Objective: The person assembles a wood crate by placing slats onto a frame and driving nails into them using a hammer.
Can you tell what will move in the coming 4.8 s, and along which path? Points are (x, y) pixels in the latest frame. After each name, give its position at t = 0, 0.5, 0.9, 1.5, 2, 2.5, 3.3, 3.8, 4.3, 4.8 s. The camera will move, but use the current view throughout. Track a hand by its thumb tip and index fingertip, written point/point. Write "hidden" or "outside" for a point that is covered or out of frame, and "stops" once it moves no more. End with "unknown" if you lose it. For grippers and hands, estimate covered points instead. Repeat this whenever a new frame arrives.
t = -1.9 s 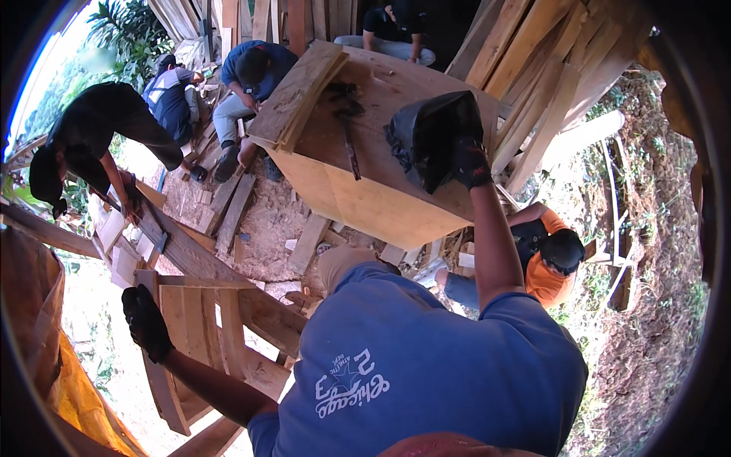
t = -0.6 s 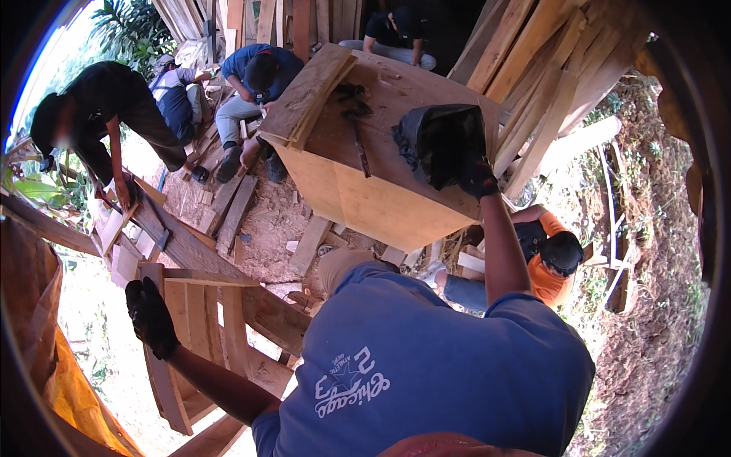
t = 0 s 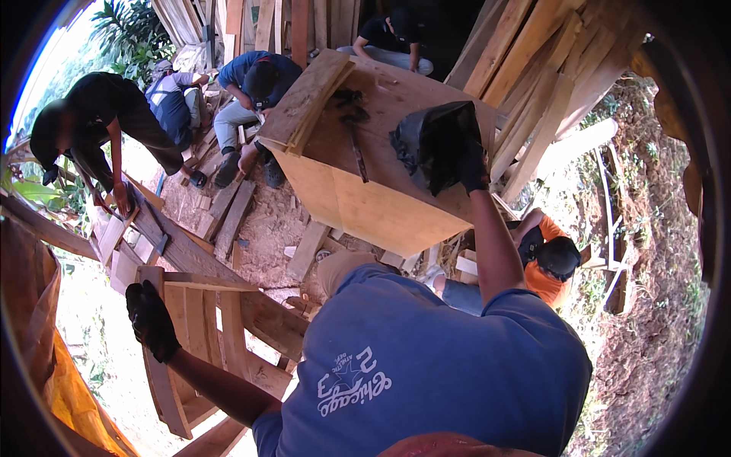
wooden crate frame: (208, 343) (185, 340) (184, 342) (177, 304) (180, 294) (185, 296) (184, 292) (181, 297) (180, 299) (172, 294)
metal nail: hidden hidden hidden (171, 284) (179, 283) (188, 281) (182, 253) (169, 296) (176, 338) (165, 329)
left hand: (143, 285)/(144, 295) (148, 285)/(142, 291) (144, 282)/(132, 287) (177, 312)/(140, 294) (186, 315)/(143, 299) (205, 314)/(158, 307) (196, 310)/(150, 301) (179, 318)/(139, 302) (181, 325)/(140, 303) (179, 317)/(138, 292)
right hand: (458, 148)/(460, 138) (466, 143)/(473, 135) (342, 144)/(330, 146) (180, 269)/(180, 273) (194, 280)/(186, 283) (197, 274)/(194, 271) (193, 247)/(190, 248) (190, 283)/(185, 286) (197, 328)/(191, 331) (191, 325)/(172, 321)

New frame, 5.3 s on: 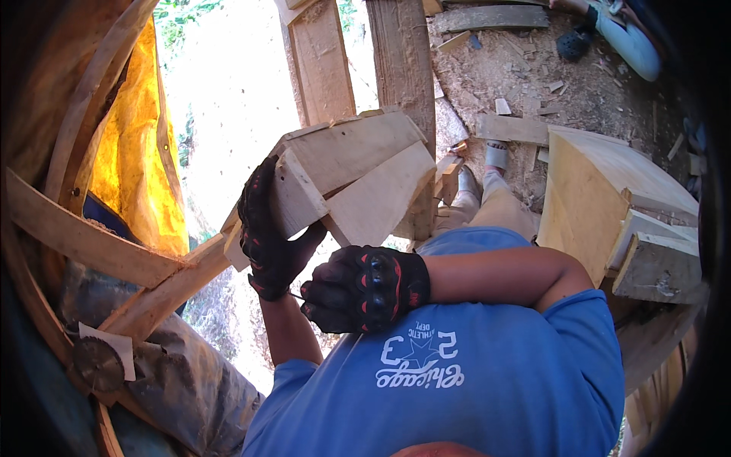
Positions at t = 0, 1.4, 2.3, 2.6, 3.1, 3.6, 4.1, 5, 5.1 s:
wooden crate frame: (331, 186) (315, 192) (313, 199) (316, 204) (301, 213) (273, 241) (271, 250) (275, 244) (273, 244)
metal nail: (295, 296) (307, 117) (348, 121) (367, 126) (364, 133) (348, 189) hidden hidden hidden
left hand: (323, 217)/(271, 165) (346, 235)/(280, 163) (348, 228)/(279, 155) (349, 228)/(277, 160) (348, 216)/(276, 161) (346, 208)/(275, 162) (280, 208)/(257, 185) (288, 199)/(271, 181) (288, 201)/(269, 180)
right hand: (331, 315)/(314, 307) (328, 103)/(320, 96) (379, 102)/(370, 98) (398, 109)/(389, 101) (394, 113)/(388, 107) (376, 174)/(353, 177) (331, 179)/(308, 174) (287, 204)/(282, 192) (286, 201)/(282, 188)

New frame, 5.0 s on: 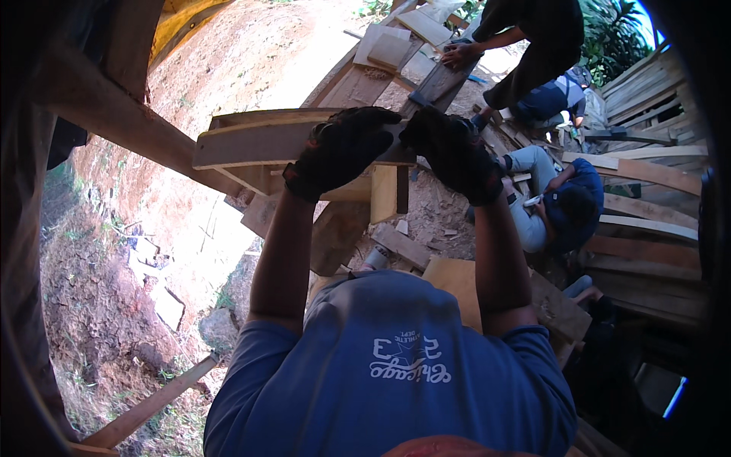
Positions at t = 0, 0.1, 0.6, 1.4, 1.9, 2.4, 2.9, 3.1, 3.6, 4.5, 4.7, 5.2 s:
wooden crate frame: (306, 160) (305, 159) (305, 159) (311, 154) (314, 151) (312, 152) (308, 152) (311, 149) (305, 154) (345, 173) (337, 166) (330, 157)
hammer: hidden hidden hidden hidden hidden hidden hidden hidden hidden (498, 357) (501, 363) (569, 291)
left hand: (384, 139)/(393, 120) (386, 139)/(393, 119) (388, 139)/(393, 120) (383, 139)/(391, 121) (387, 146)/(397, 132) (384, 137)/(401, 121) (378, 141)/(392, 125) (384, 136)/(395, 122) (395, 149)/(402, 131) (388, 140)/(400, 138) stops
right hand: (410, 137)/(419, 130) (409, 136)/(418, 129) (412, 137)/(417, 124) (413, 144)/(404, 133) (408, 143)/(405, 130) (415, 142)/(410, 119) (414, 143)/(411, 120) (408, 141)/(407, 121) (417, 151)/(414, 127) (488, 352)/(495, 355) (491, 360)/(497, 365) (534, 305)/(561, 282)

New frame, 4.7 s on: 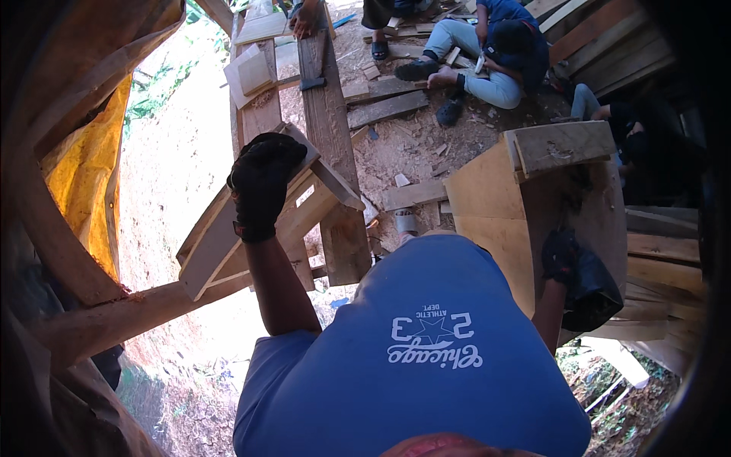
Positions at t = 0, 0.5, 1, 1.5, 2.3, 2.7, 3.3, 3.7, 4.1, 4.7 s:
wooden crate frame: (272, 217) (262, 216) (250, 231) (247, 231) (245, 224) (242, 225) (245, 222) (245, 226) (246, 227) (245, 233)
hammer: (565, 223) (552, 127) (307, 120) (320, 134) (333, 111) (334, 112) (347, 118) (340, 130) (307, 97) (297, 71)
left hand: (288, 160)/(291, 150) (292, 158)/(296, 147) (306, 154)/(299, 148) (307, 154)/(297, 150) (292, 157)/(297, 146) (304, 164)/(305, 154) (299, 152)/(301, 144) (282, 146)/(280, 138) (278, 149)/(278, 136) (290, 153)/(295, 143)
right hand: (555, 228)/(565, 227) (530, 170)/(536, 125) (366, 134)/(339, 104) (376, 129)/(350, 101) (390, 139)/(369, 112) (375, 142)/(365, 115) (378, 146)/(370, 128) (369, 158)/(358, 140) (314, 139)/(313, 124) (296, 120)/(296, 103)

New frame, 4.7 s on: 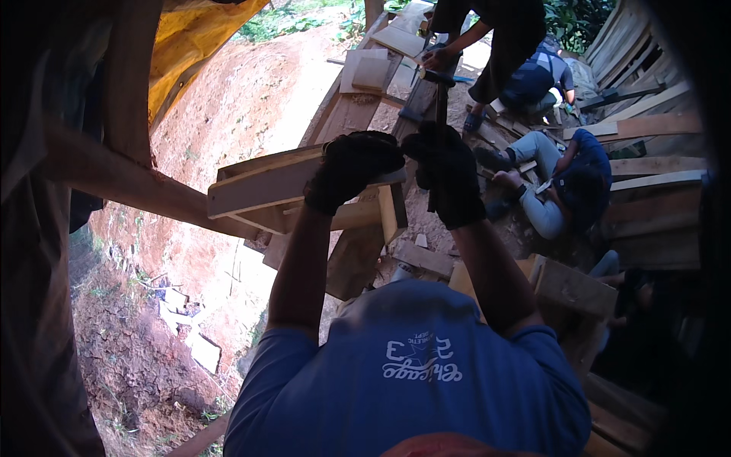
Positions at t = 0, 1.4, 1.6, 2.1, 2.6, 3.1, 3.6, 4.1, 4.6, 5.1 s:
hammer: (441, 109) (387, 123) (393, 123) (394, 124) (449, 154) (443, 157) (433, 172) (466, 143) (446, 159) (435, 170)
left hand: (388, 162)/(399, 158) (388, 167)/(397, 157) (392, 168)/(398, 160) (398, 171)/(404, 165) (403, 176)/(404, 170) (405, 174)/(406, 167) stops
right hand: (414, 143)/(420, 129) (403, 163)/(396, 142) (402, 165)/(401, 139) (415, 168)/(410, 141) (488, 200)/(472, 179) (490, 193)/(469, 174) (468, 203)/(475, 165) (475, 200)/(472, 168) (481, 201)/(470, 174) (476, 203)/(472, 174)

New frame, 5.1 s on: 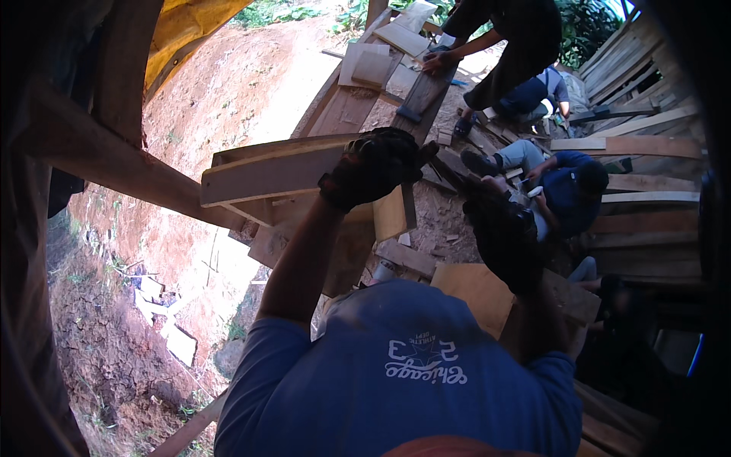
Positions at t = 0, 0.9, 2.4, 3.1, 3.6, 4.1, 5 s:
hammer: (448, 174) (451, 175) (493, 154) (459, 176) (453, 180) (492, 175) (444, 132)
left hand: (416, 173)/(417, 165) (410, 176)/(413, 160) (416, 174)/(417, 167) (405, 175)/(415, 165) (415, 177)/(419, 164) (396, 150)/(405, 146) (398, 161)/(409, 153)
right hand: (485, 209)/(485, 181) (485, 211)/(487, 187) (481, 218)/(484, 191) (481, 218)/(483, 188) (483, 220)/(486, 196) (488, 217)/(494, 198) (432, 150)/(425, 142)

